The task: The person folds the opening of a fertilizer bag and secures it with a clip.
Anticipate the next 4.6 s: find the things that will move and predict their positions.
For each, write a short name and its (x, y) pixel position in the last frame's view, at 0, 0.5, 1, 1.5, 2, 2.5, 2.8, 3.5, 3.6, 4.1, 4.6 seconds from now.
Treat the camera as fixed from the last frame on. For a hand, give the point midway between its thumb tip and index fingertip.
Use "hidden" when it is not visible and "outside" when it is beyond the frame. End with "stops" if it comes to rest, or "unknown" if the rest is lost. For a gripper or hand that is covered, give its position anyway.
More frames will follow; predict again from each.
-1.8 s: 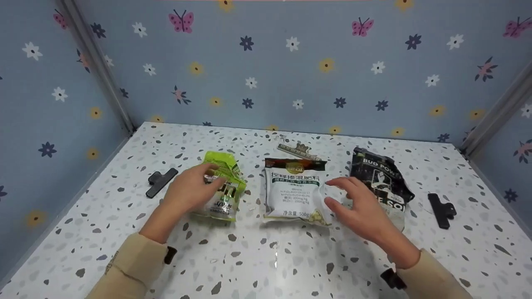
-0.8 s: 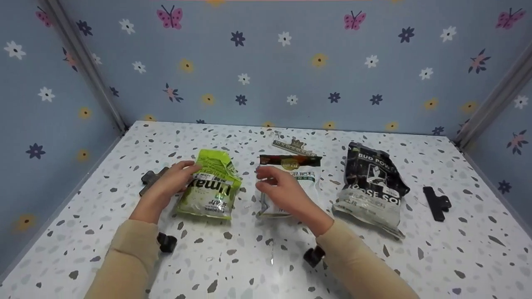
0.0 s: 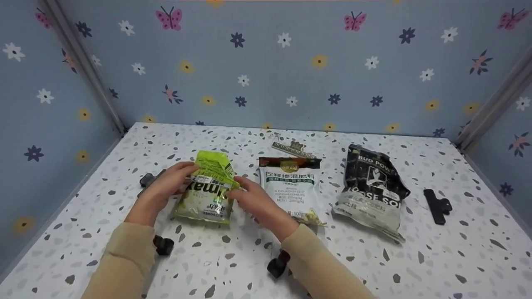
green fertilizer bag: (208, 189) (205, 193) (199, 195) (197, 197) (197, 199) (196, 196) (197, 194) (201, 193) stops
left hand: (191, 159) (184, 150) (177, 154) (174, 159) (179, 154) (175, 150) (173, 146) (184, 149) (189, 150) (201, 153) (199, 152)

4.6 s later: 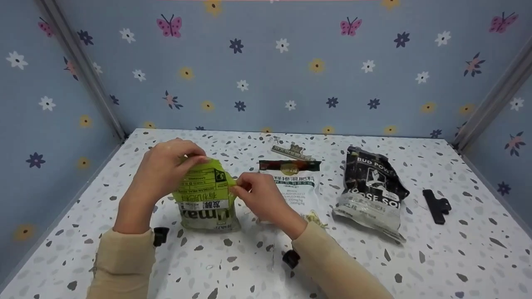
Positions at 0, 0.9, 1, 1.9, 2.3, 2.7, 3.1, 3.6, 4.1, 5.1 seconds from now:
left hand: (200, 156) (205, 164) (204, 165) (203, 161) (202, 159) (202, 160) (203, 159) (193, 152) (147, 153) (145, 187)
right hand: (226, 188) (224, 189) (224, 186) (207, 167) (212, 173) (218, 181) (222, 184) stops

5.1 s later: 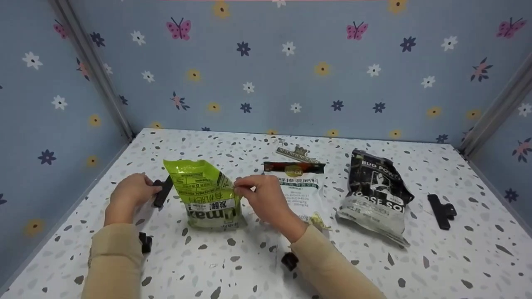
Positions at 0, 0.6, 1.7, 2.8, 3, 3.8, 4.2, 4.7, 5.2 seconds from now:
black plastic clip: (163, 190) (161, 165) (188, 139) (214, 161) (215, 166) (221, 178) (222, 181) (222, 179) (220, 175)
left hand: (152, 185) (150, 156) (182, 130) (213, 153) (214, 159) (218, 171) (220, 175) (221, 173) (204, 172)
right hand: (227, 185) (227, 185) (227, 185) (227, 185) (226, 185) (234, 187) stops

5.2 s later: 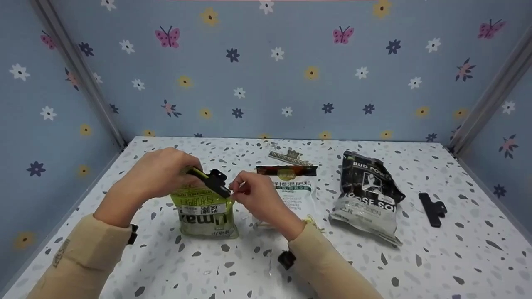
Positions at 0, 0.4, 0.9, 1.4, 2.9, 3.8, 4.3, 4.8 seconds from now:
green fertilizer bag: (205, 206) (205, 202) (204, 199) (205, 197) (206, 197) (196, 196) stops
black plastic clip: (212, 181) (215, 177) (213, 178) (218, 172) (221, 176) (213, 173) stops
left hand: (195, 178) (197, 165) (171, 151) (176, 159) (188, 178) (237, 157) (255, 164) (259, 169)
right hand: (228, 191) (225, 191) (225, 191) (226, 188) (220, 204) (275, 161) (305, 164) (305, 173)

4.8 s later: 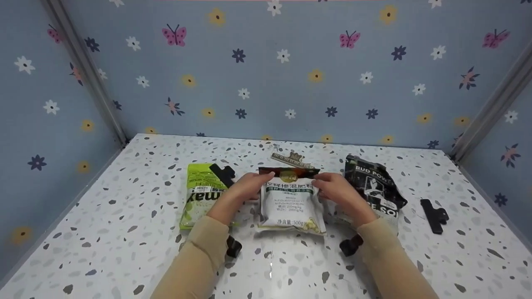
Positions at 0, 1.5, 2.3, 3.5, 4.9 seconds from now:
white fertilizer bag: (289, 201) (293, 195) (294, 181) (291, 187) (289, 188)
left hand: (262, 171) (257, 152) (256, 148) (263, 155) (263, 154)
right hand: (307, 175) (324, 156) (330, 152) (327, 155) (269, 157)

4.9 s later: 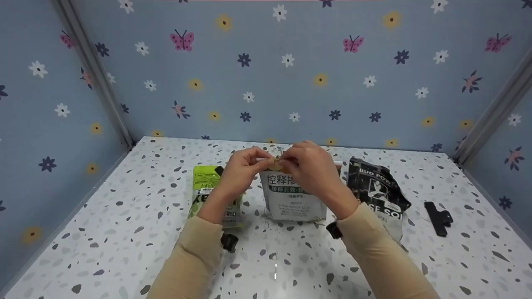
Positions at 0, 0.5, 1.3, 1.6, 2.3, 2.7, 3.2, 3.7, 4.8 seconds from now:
right hand: (275, 159) (296, 161) (319, 162) (319, 162) (314, 143) (308, 154) (298, 163) (295, 169) (300, 168)

